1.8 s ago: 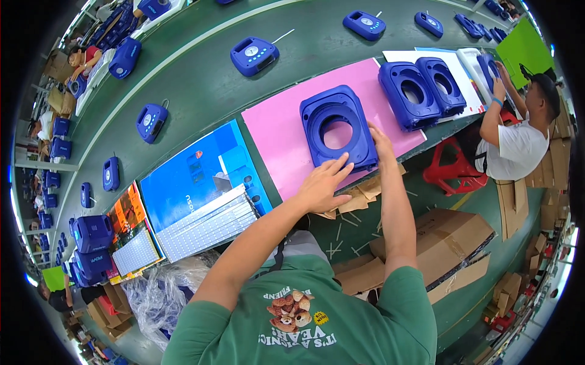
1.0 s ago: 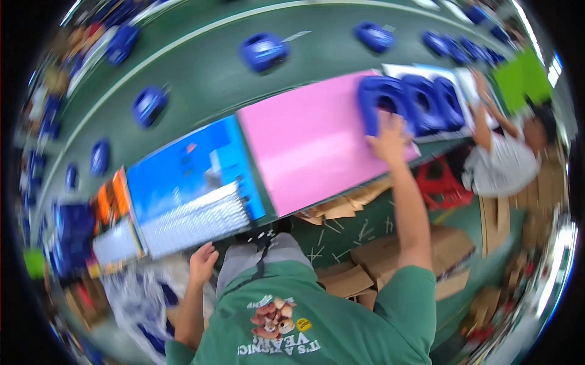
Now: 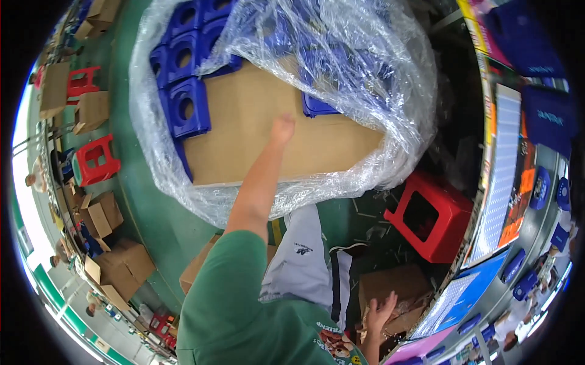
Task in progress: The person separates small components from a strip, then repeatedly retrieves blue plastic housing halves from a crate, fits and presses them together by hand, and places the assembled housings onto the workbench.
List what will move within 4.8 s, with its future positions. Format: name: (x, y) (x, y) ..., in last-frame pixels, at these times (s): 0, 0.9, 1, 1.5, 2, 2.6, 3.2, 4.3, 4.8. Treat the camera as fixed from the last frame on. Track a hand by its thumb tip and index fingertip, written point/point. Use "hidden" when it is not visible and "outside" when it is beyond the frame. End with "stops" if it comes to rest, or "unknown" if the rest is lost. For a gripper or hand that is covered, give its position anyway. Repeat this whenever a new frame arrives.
blue housing half with recessed ring: (324, 94) (274, 186) (330, 201) outside outside outside outside outside outside
blue housing half with round hole: (324, 89) (275, 192) (334, 212) outside outside outside outside outside outside
left hand: (298, 119)/(295, 117) (260, 195)/(258, 170) (297, 207)/(297, 166) outside/(422, 352) outside (454, 360)/(437, 361) outside/(424, 362) outside outside
right hand: (375, 302)/(394, 293) (337, 245)/(356, 223) (340, 236)/(374, 216) outside/(448, 359) outside outside outside (427, 355)/(430, 346) (432, 363)/(439, 352)

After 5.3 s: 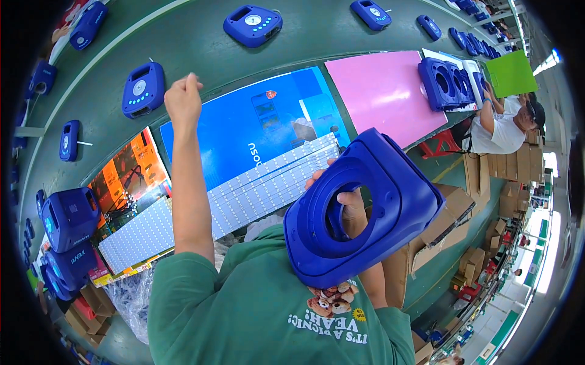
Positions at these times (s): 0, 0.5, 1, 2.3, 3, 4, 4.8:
blue housing half with recessed ring: (352, 208) (331, 163) (336, 169) (262, 177) (256, 179) (287, 177) (274, 179)
blue housing half with round hole: (388, 222) (358, 170) (354, 180) (290, 174) (287, 179) (296, 190) (300, 186)
left hand: (197, 75)/(185, 71) (335, 200)/(311, 128) (328, 191)/(312, 131) (305, 151)/(312, 133) (313, 160)/(313, 136) (303, 168)/(312, 154) (315, 141)/(330, 143)
right hand: (339, 196)/(330, 161) (349, 175)/(355, 161) (364, 188)/(381, 170) (277, 232)/(293, 179) (309, 178)/(326, 182) (389, 190)/(391, 182) (322, 157)/(355, 94)

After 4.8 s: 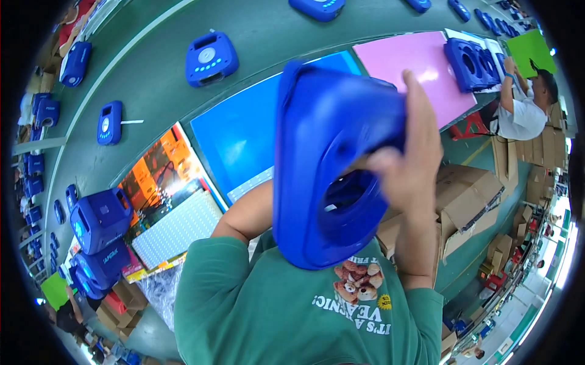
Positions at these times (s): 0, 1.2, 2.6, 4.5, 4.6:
blue housing half with recessed ring: (320, 166) (361, 167) (330, 178) (320, 166) (320, 167)
blue housing half with round hole: (346, 173) (383, 151) (360, 164) (355, 179) (355, 179)
left hand: (356, 128)/(370, 130) (353, 136)/(338, 125) (336, 153)/(328, 142) (332, 156)/(329, 138) (334, 156)/(331, 138)
right hand: (377, 144)/(401, 83) (404, 177)/(387, 140) (365, 171)/(353, 155) (385, 169)/(353, 158) (385, 171)/(354, 159)

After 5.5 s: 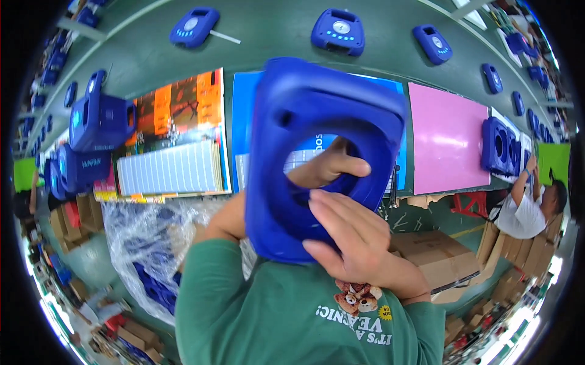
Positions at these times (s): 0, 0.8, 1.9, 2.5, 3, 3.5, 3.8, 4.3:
blue housing half with recessed ring: (331, 161) (282, 156) (426, 131) (458, 136) (462, 140) stops
blue housing half with round hole: (320, 164) (328, 166) (476, 237) (469, 259) (451, 254) (429, 268) (430, 288) (431, 286)
left hand: (374, 192)/(397, 142) (310, 155)/(390, 134) (418, 124)/(401, 103) (453, 128)/(438, 120) (447, 255)/(439, 255) (426, 265)/(417, 269) (436, 276)/(434, 257) (455, 284)/(465, 271)
right hand: (314, 240)/(325, 201) (323, 282)/(330, 252) (469, 249)/(466, 237) (464, 275)/(458, 259) (435, 265)/(449, 249) (408, 279)/(426, 262) (405, 301)/(427, 280) (418, 299)/(425, 278)

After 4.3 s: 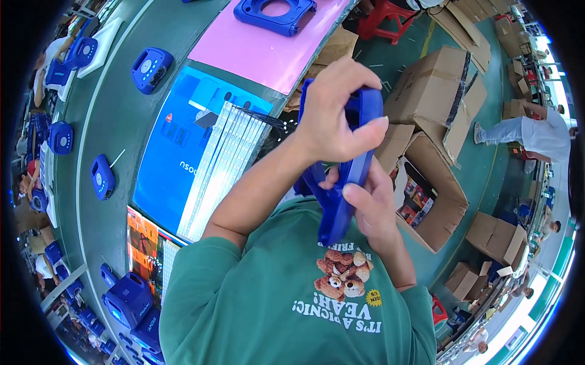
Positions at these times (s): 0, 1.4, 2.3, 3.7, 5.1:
blue housing half with round hole: (347, 160) (238, 164) (296, 121) (285, 120) (437, 120)
left hand: (376, 120)/(370, 90) (198, 79)/(213, 73) (258, 145)/(242, 135) (250, 176)/(258, 162) (245, 167)/(247, 154)
right hand: (349, 191)/(341, 156) (252, 149)/(240, 136) (285, 150)/(310, 100) (316, 135)/(307, 94) (437, 138)/(463, 111)

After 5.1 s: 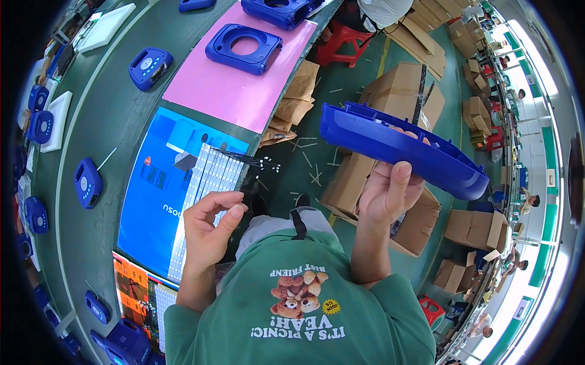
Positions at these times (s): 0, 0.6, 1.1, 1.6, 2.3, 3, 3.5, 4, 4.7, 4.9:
blue housing half with round hole: (402, 149) (401, 157) (403, 201) (348, 208) hidden hidden hidden hidden hidden hidden
blue plastic speaker housing: hidden hidden hidden hidden hidden (228, 325) (228, 325) (242, 322) (248, 361) (247, 357)
left hand: (240, 209)/(239, 196) (247, 216)/(246, 203) (281, 234)/(280, 230) (279, 285)/(275, 287) (290, 289)/(287, 290) (287, 302)/(289, 299) (253, 307)/(252, 308) (251, 312)/(253, 311) (265, 356)/(246, 338) (252, 351)/(233, 326)
right hand: (404, 165)/(424, 137) (413, 171)/(420, 141) (391, 204)/(395, 196) (347, 217)/(344, 210) (365, 205)/(366, 199) (254, 261)/(250, 255) (260, 261)/(257, 257) (256, 259)/(255, 254) (235, 320)/(221, 308) (227, 313)/(203, 295)

